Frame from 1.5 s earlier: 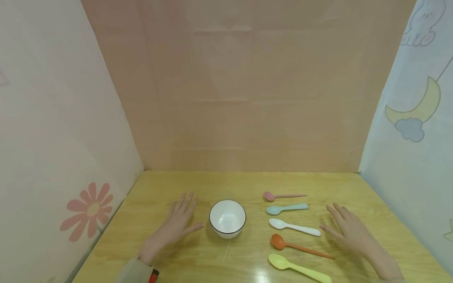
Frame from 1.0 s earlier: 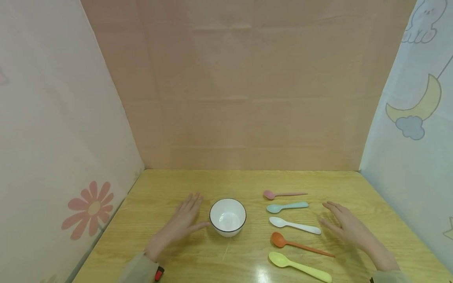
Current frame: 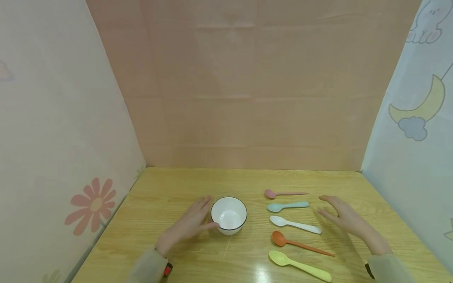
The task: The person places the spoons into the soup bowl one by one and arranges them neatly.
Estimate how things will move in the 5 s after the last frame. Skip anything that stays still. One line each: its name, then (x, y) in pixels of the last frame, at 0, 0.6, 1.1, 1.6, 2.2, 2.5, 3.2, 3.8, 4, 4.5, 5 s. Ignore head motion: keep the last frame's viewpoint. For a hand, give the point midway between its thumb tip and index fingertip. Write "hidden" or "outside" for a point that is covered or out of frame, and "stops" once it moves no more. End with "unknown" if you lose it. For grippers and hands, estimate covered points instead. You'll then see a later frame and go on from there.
right hand: (325, 206) (319, 202) (314, 199) (310, 196) (306, 192) (304, 192) (302, 193) stops

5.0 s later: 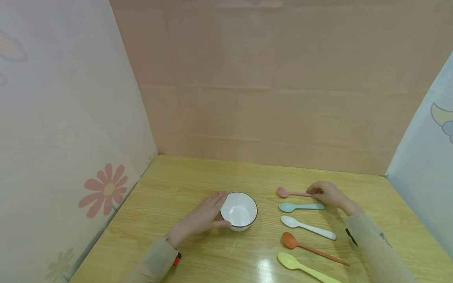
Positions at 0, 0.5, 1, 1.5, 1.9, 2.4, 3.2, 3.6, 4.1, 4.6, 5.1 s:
pink spoon: (297, 193) (296, 193) (297, 194) (297, 194) (297, 193) (295, 191) (288, 191) (284, 191) (279, 193) (271, 196) (264, 198)
right hand: (315, 196) (315, 197) (316, 197) (316, 197) (317, 195) (316, 194) (308, 193) (305, 194) (298, 193) (291, 195) (283, 196)

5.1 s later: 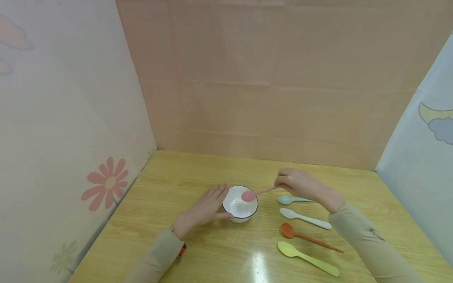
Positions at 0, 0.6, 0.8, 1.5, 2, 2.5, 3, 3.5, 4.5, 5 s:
pink spoon: (265, 191) (256, 196) (255, 197) (252, 200) stops
right hand: (283, 189) (272, 193) (272, 195) (267, 199) (264, 201) (263, 202) (265, 200) (270, 195) (287, 191) (296, 194)

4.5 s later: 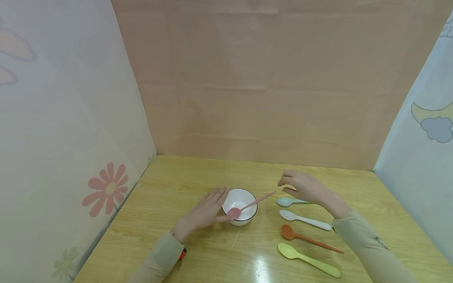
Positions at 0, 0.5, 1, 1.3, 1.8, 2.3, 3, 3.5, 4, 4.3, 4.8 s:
right hand: (286, 191) (295, 195) (302, 199) (306, 200) (310, 202) stops

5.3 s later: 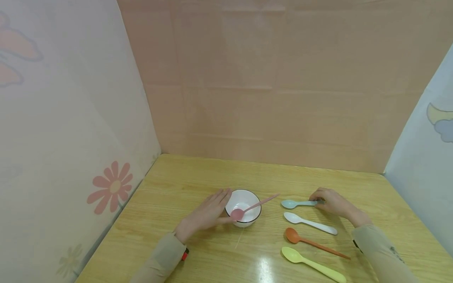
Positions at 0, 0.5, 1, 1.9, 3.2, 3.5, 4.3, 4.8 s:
light blue spoon: (304, 203) (303, 203) (305, 201) (305, 191) (293, 185) (290, 185) (278, 186) (270, 188)
right hand: (317, 206) (318, 206) (320, 205) (321, 195) (312, 188) (308, 187) (296, 187) (286, 188)

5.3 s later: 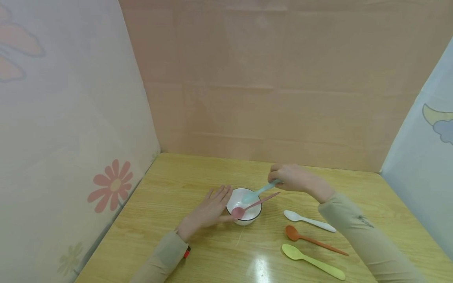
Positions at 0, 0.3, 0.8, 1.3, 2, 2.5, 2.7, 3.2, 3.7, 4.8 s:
light blue spoon: (262, 190) (258, 193) (254, 197) (252, 199) stops
right hand: (279, 188) (274, 190) (270, 193) (266, 195) (264, 197) (264, 197) (264, 197) (268, 193) (277, 186) (299, 199)

